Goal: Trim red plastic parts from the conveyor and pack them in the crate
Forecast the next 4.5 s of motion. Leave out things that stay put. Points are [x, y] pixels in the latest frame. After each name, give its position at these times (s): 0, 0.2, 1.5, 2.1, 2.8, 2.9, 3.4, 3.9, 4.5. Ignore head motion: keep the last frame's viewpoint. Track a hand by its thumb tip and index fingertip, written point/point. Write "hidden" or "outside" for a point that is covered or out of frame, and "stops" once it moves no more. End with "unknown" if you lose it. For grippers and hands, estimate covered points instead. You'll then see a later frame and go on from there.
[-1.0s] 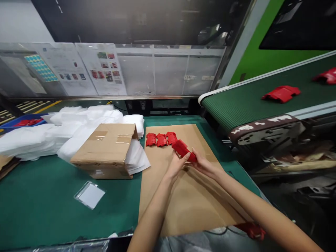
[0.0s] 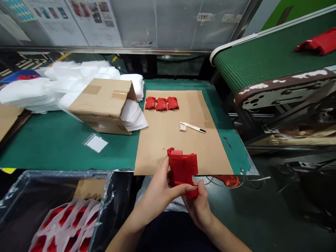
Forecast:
red plastic housing half: [183, 170] [169, 161] [144, 165] [144, 184] [145, 183] [145, 183] [146, 180] [146, 183] [147, 187]
utility knife: [193, 127] [193, 127] hidden [202, 176] [216, 185] [217, 185] [215, 183] [210, 184] [214, 188]
left hand: [192, 183]/[182, 156] [175, 171]/[174, 155] [143, 164]/[147, 151] [143, 189]/[147, 165] [141, 187]/[148, 165] [141, 187]/[149, 165] [143, 184]/[151, 164] [142, 188]/[152, 165] [144, 191]/[152, 169]
right hand: [197, 177]/[170, 171] [176, 184]/[175, 156] [185, 180]/[167, 169] [166, 205]/[175, 191] [171, 191]/[181, 194] [172, 191]/[181, 194] [171, 189]/[181, 195] [169, 196]/[180, 200] [171, 202]/[182, 202]

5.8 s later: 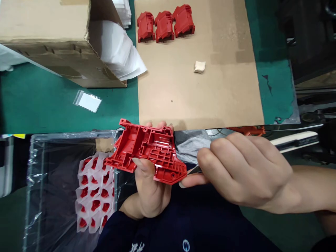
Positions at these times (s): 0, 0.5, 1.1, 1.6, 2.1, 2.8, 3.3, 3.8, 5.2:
red plastic housing half: [146, 152] [162, 144] [158, 144] [158, 145] [157, 143] [155, 144] [157, 144] [167, 144] [148, 115]
utility knife: [258, 149] [234, 146] [239, 149] [252, 152] [250, 152] [240, 154] [230, 150] [234, 149] [231, 96]
left hand: [137, 158]/[151, 127] [150, 137]/[169, 125] [148, 143]/[165, 123] [147, 143]/[159, 124] [147, 140]/[162, 122] [146, 141]/[166, 123] [149, 141]/[167, 123] [161, 137]/[176, 129] [158, 113]/[158, 106]
right hand: [183, 171]/[205, 160] [175, 194]/[192, 163] [179, 175]/[195, 167] [179, 190]/[205, 170] [177, 186]/[206, 171] [174, 189]/[199, 171] [174, 187]/[192, 166] [176, 184]/[188, 163] [186, 109]/[194, 115]

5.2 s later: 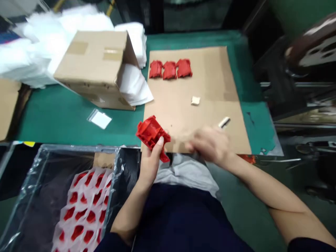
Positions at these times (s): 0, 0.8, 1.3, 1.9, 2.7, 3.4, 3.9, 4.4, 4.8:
red plastic housing half: [153, 137] [177, 126] stops
red plastic housing half: hidden outside hidden outside [166, 199] [170, 191] [171, 179] [171, 163] [170, 152]
utility knife: [216, 130] [220, 86] [224, 84] [214, 90] [219, 175] [219, 168] [219, 143] [185, 136] [221, 115]
left hand: [161, 137]/[161, 130] outside unknown
right hand: [183, 136]/[190, 140] [201, 82]/[202, 81] [207, 82]/[206, 81] [200, 88]/[193, 87] [170, 176]/[175, 169] [177, 169]/[178, 160] [182, 141]/[184, 137] [173, 135]/[172, 136] [212, 111]/[213, 110]

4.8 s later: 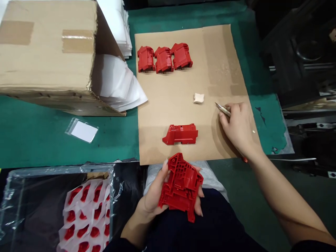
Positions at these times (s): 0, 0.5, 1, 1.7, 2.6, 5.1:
red plastic housing half: [181, 134] [184, 144] [182, 163] [183, 173] [181, 159] [175, 151]
red plastic housing half: [182, 185] [166, 175] [179, 177] [181, 171] [177, 154] [177, 143]
left hand: [171, 160]/[201, 164] [152, 160]/[172, 157] [159, 154]/[183, 162] [167, 163]/[184, 149] [184, 171]/[168, 140] unknown
right hand: [220, 113]/[220, 111] [203, 147]/[200, 160] [200, 180]/[194, 191] [210, 203]/[183, 185] [186, 169]/[190, 149] [242, 130]/[226, 124]

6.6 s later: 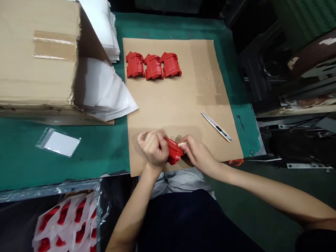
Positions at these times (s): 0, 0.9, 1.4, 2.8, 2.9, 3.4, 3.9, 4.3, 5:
small beige pad: [182, 145] [183, 147] [179, 142] [177, 150] [179, 152] [175, 151] [184, 150] [178, 144] [181, 152]
right hand: [181, 142]/[180, 144] [181, 143]/[180, 146] [182, 144]/[179, 146] [178, 151]/[177, 152] [179, 151]/[177, 151] [179, 154]/[177, 153] [182, 147]/[182, 148] [182, 146]/[182, 148] [182, 151]/[180, 149]

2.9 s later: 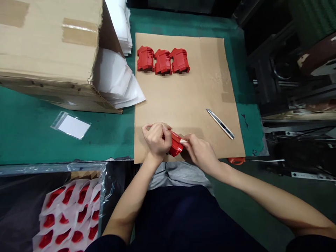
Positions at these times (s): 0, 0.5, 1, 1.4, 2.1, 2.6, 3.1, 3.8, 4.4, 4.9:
red plastic housing half: [175, 146] [174, 145] [176, 145] [175, 145] [175, 147] [169, 144] [177, 139] [173, 136] stops
red plastic housing half: [176, 140] [175, 140] [178, 140] [177, 139] [177, 141] [172, 137] [179, 134] [175, 131] stops
small beige pad: [183, 141] [179, 140] [187, 141] [182, 135] [185, 141] [190, 147] [194, 152] [188, 132] [185, 130] [188, 134]
left hand: [165, 127]/[171, 132] [164, 126]/[171, 133] [165, 127]/[172, 133] [164, 127]/[171, 133] [164, 128]/[171, 134] [161, 138]/[156, 127] [170, 150]/[185, 135] [179, 143]/[181, 131] stops
right hand: [182, 141]/[180, 142] [182, 143]/[180, 143] [186, 137]/[185, 140] [185, 137]/[185, 140] [185, 140]/[183, 141] [184, 137]/[180, 138] [196, 153]/[191, 148] [191, 132]/[186, 131] stops

